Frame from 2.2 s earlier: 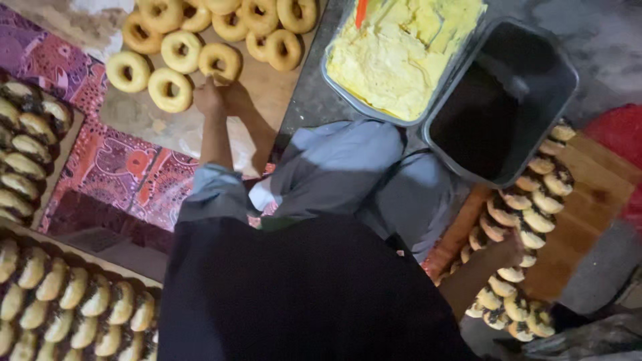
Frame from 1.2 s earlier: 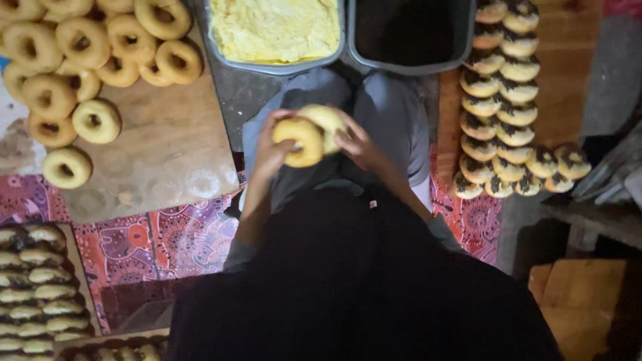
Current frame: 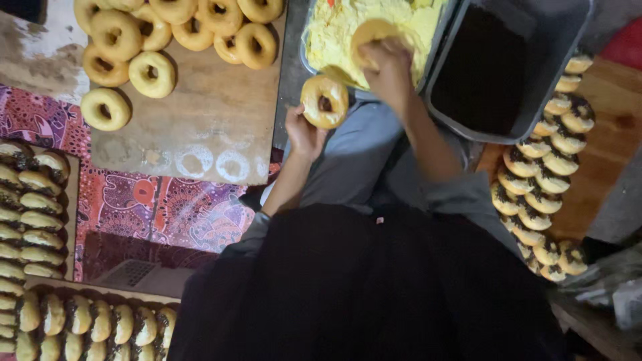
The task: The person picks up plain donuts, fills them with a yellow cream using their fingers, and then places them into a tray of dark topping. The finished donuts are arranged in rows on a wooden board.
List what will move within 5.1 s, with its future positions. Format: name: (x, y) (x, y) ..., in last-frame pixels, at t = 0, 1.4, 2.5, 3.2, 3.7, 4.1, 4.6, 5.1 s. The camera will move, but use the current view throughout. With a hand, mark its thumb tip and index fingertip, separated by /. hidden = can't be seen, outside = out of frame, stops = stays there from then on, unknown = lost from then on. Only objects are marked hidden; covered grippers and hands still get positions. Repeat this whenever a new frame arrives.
golden ring donut: (324, 101) (337, 121) (359, 123) (342, 115) (372, 137) (366, 133) (365, 118) (378, 112)
pale ring donut: (375, 43) (370, 102) (380, 129) (362, 123) (448, 63) (457, 75) (570, 100) (563, 86)
left hand: (298, 101)/(317, 89) (314, 104)/(339, 101) (337, 132)/(362, 105) (322, 111)/(349, 102) (351, 122)/(373, 122) (346, 117)/(367, 118) (346, 102)/(369, 103) (363, 94)/(383, 98)
right hand: (359, 70)/(356, 48) (365, 137)/(362, 105) (371, 164)/(381, 134) (374, 169)/(367, 131) (447, 68)/(449, 55) (482, 79)/(475, 64) (584, 115)/(585, 99) (605, 84)/(597, 75)

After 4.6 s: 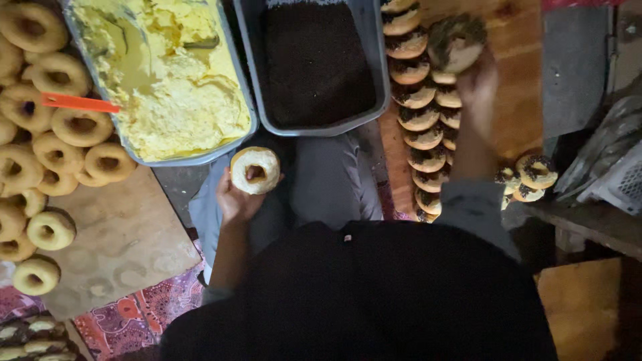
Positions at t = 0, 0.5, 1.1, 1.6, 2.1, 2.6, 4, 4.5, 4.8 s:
golden ring donut: (255, 170) (263, 159) (282, 182) (300, 72) (339, 65) outside (451, 9) (448, 5) outside
pale ring donut: (456, 43) (453, 21) (440, 33) stops
left hand: (225, 168)/(251, 154) (232, 158)/(261, 145) (275, 148)/(294, 151) (261, 138)/(284, 148) (253, 138)/(281, 143) (253, 132)/(283, 133) (254, 139)/(282, 135) stops
right hand: (480, 50)/(474, 32) outside (290, 155)/(278, 147) (307, 66)/(305, 50) (371, 56)/(359, 44) outside (450, 43)/outside (463, 12)/outside (436, 14)/outside

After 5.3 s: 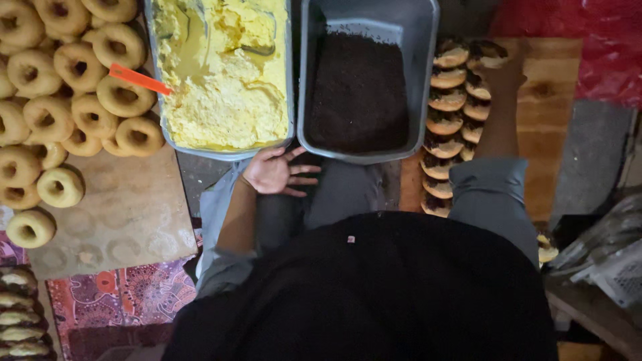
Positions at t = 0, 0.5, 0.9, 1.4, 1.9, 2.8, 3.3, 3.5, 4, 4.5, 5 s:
pale ring donut: (30, 229) (30, 229) (30, 229) (30, 229) (30, 229) (36, 261) (49, 190) (196, 202) (200, 174) (206, 168) (201, 164)
golden ring donut: (17, 166) (17, 166) (17, 166) (17, 166) (17, 166) (17, 166) (33, 183) (212, 181) (230, 173) (204, 133) (197, 147)
left hand: (283, 149)/(309, 149) (283, 161)/(300, 158) (260, 202)/(271, 187) (159, 250)/(160, 256) (164, 243)/(165, 247) (38, 259)/(34, 281) (52, 194)/(21, 193) (179, 205)/(165, 184) (196, 187)/(196, 172) (172, 178)/(192, 158) (165, 170)/(186, 150)
right hand: (478, 60)/(517, 40) (350, 108)/(346, 100) (360, 108)/(359, 107) (370, 109)/(368, 103) (364, 109)/(364, 102) (358, 103)/(359, 99) (323, 115)/(323, 108) (240, 165)/(232, 142) (222, 187)/(222, 163) (203, 160)/(188, 136) (211, 170)/(188, 159)

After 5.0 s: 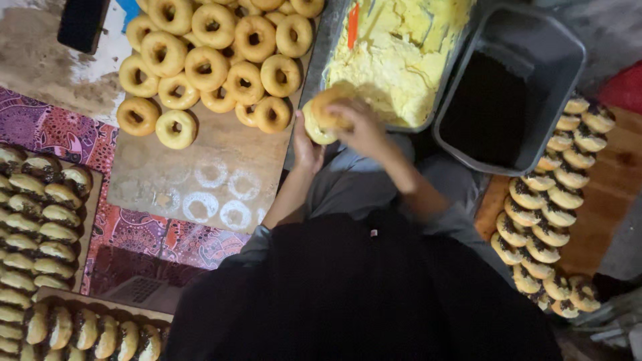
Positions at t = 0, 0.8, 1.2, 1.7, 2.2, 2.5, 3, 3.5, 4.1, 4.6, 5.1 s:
pale ring donut: (318, 124) (322, 128) (332, 129) (359, 137) (353, 147) (378, 166) (378, 162) (378, 152) (392, 146) stops
golden ring donut: (332, 107) (340, 116) (358, 136) (389, 152) (433, 125) (456, 107) (486, 140) (576, 266) (559, 255) stops
left hand: (295, 116)/(315, 107) (299, 120)/(323, 113) (321, 125)/(338, 117) (346, 133)/(364, 128) (331, 137)/(353, 136) (358, 152)/(375, 155) (357, 147)/(376, 151) (358, 135)/(377, 137) (370, 128)/(386, 132) stops
right hand: (340, 130)/(334, 111) (343, 134)/(342, 115) (354, 157)/(362, 136) (373, 161)/(385, 140) (429, 137)/(432, 115) (449, 115)/(457, 101) (500, 152)/(492, 137) (563, 276)/(571, 270) (561, 262)/(563, 260) (529, 267)/(570, 271) (523, 270)/(568, 276)

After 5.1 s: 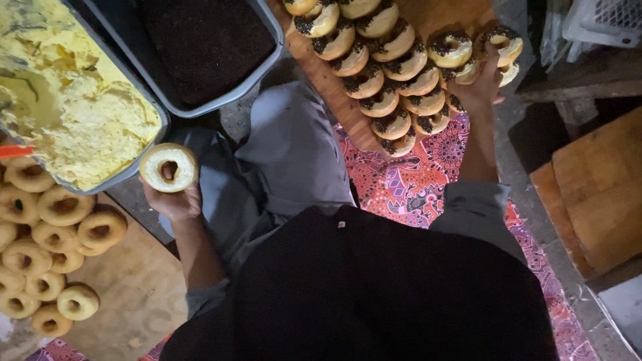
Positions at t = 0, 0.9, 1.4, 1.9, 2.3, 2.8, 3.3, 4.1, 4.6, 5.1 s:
pale ring donut: (169, 168) (166, 169) (167, 167) (205, 161) (240, 154) (218, 50) (270, 49) (441, 25) (431, 29) (431, 29)
golden ring donut: (450, 48) (447, 49) (446, 49) (438, 62) stops
left hand: (137, 175)/(155, 165) (134, 176)/(152, 164) (136, 176)/(153, 163) (176, 163)/(197, 149) (202, 154)/(219, 151) (203, 156)/(217, 149) (187, 157)/(202, 148) (176, 152)/(193, 141) stops
right hand: (447, 87)/(489, 44) (439, 66)/(477, 23) (436, 67)/(478, 33) (377, 100)/(395, 68) (252, 132)/(244, 124) (220, 56)/(214, 38) (294, 42)/(280, 30) (459, 12)/(465, 4) (441, 63)/(472, 14) (434, 68)/(465, 18)

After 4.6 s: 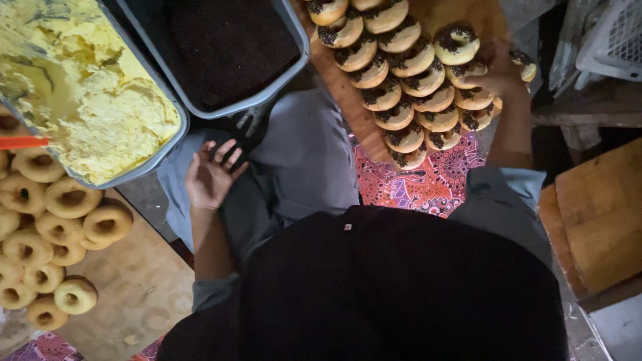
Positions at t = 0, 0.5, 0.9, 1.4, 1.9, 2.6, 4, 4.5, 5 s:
pale ring donut: (75, 296) (75, 296) (75, 296) (75, 296) (75, 296) (75, 296) (133, 241) (145, 214) (136, 188)
golden-brown ring donut: (47, 313) (47, 313) (47, 313) (47, 313) (47, 313) (47, 313) (132, 216) (141, 204) (98, 111)
left hand: (194, 155)/(211, 145) (192, 154)/(211, 145) (192, 153)/(211, 144) (193, 153)/(212, 143) (192, 154)/(211, 143) (164, 189)/(178, 175) (139, 239)/(117, 229) (131, 204)/(141, 186) (128, 195)/(139, 173)
right hand: (462, 80)/(497, 34) (454, 84)/(490, 38) (453, 90)/(485, 44) (454, 68)/(498, 24) (450, 65)/(486, 22) (266, 103)/(261, 77) (154, 212)/(140, 183) (164, 208)/(140, 191) (121, 113)/(102, 105)

